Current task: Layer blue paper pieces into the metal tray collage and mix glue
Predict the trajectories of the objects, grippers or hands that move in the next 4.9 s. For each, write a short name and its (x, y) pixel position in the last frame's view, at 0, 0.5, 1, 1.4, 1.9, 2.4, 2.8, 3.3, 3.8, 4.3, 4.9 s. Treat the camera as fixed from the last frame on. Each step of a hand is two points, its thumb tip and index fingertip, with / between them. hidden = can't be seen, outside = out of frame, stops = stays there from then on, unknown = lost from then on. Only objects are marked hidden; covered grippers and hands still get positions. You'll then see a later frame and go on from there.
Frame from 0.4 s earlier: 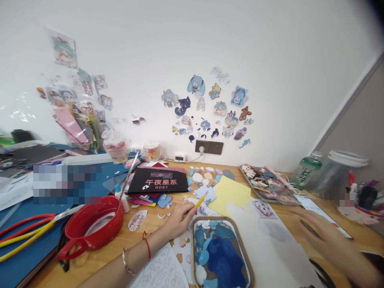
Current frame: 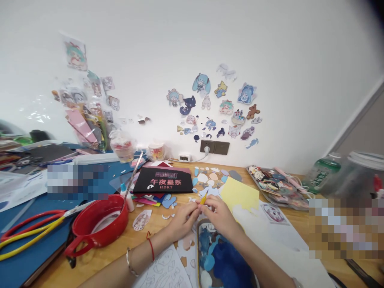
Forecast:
yellow craft tool: (203, 200) (216, 221) (219, 227) (221, 229) (230, 221) (229, 223) (233, 222) stops
left hand: (200, 210)/(201, 217) (193, 199)/(198, 210) (195, 201)/(198, 213) stops
right hand: (198, 204)/(198, 211) (224, 219)/(225, 229) (226, 223)/(224, 230) (228, 224)/(229, 231) (236, 219)/(236, 224) (234, 219)/(235, 226) (241, 218)/(242, 227) (241, 215)/(243, 226) (237, 217)/(239, 226) (242, 214)/(245, 224) (239, 217)/(243, 226)

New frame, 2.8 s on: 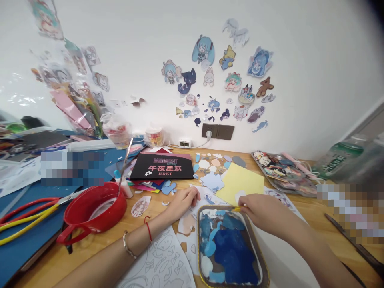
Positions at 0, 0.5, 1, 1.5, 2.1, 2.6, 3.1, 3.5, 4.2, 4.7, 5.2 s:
yellow craft tool: (236, 210) (237, 208) (234, 210) (237, 208) (236, 210) (225, 214) (232, 211) (231, 210) (245, 215) (246, 213) (247, 208)
teal blue paper piece: hidden hidden hidden hidden hidden hidden hidden hidden (235, 224) (235, 224) (236, 215)
left hand: (196, 189)/(199, 202) (196, 189)/(199, 201) (197, 189)/(199, 202) (196, 189)/(199, 202) (196, 189)/(199, 202) (196, 189)/(199, 202) (197, 189)/(199, 202) (197, 190)/(199, 202) (200, 195)/(200, 205) (205, 203)/(201, 209) (205, 203)/(201, 209)
right hand: (245, 205)/(247, 214) (246, 203)/(247, 213) (241, 204)/(243, 213) (247, 202)/(249, 212) (244, 205)/(248, 214) (233, 210)/(237, 219) (239, 208)/(243, 216) (238, 207)/(241, 215) (255, 211)/(252, 217) (253, 208)/(253, 215) (257, 203)/(257, 211)

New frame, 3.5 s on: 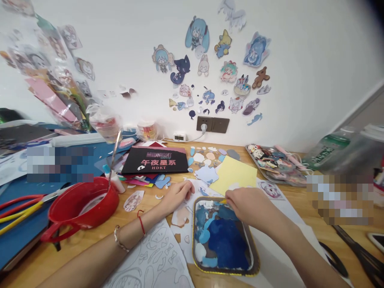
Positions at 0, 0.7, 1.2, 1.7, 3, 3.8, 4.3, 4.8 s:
yellow craft tool: (224, 202) (238, 206) (239, 204) (239, 199) (230, 204) (233, 208) (228, 206) (226, 203)
teal blue paper piece: hidden (228, 214) (228, 214) (229, 206) (229, 217) stops
left hand: (190, 183)/(193, 195) (194, 188)/(194, 198) (199, 196)/(195, 201) (199, 195)/(195, 202) (199, 196)/(195, 202) (202, 199)/(196, 203) stops
right hand: (231, 198)/(234, 205) (247, 202)/(244, 207) (245, 199)/(245, 205) (249, 194)/(249, 202) (237, 201)/(239, 206) (244, 203)/(244, 210) (237, 202)/(238, 207) (236, 198)/(235, 204)

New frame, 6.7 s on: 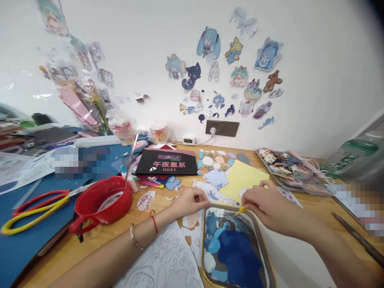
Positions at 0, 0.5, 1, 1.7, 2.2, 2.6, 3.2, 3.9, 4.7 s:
yellow craft tool: (242, 210) (254, 210) (240, 208) (242, 218) (220, 226) (224, 222) (260, 223) (254, 225) (250, 228)
teal blue paper piece: (211, 224) (211, 224) (211, 224) (211, 224) (211, 224) (212, 238) (247, 235) (243, 221) (243, 221)
right hand: (247, 201)/(249, 213) (262, 200)/(261, 211) (249, 201)/(249, 212) (252, 209)/(253, 219) (228, 220)/(228, 228) (235, 215)/(234, 222) (269, 215)/(268, 223) (266, 216)/(261, 224) (265, 223)/(258, 229)

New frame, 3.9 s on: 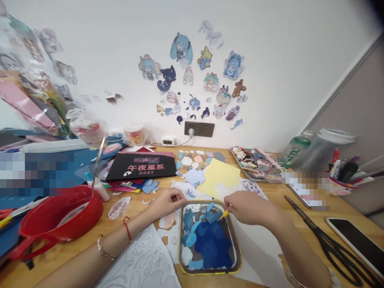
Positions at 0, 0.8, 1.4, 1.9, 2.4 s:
yellow craft tool: (225, 214) (222, 218) (223, 217) (244, 219) (242, 227)
right hand: (233, 205)/(230, 213) (232, 212)/(227, 218) (232, 217)/(228, 212) unknown

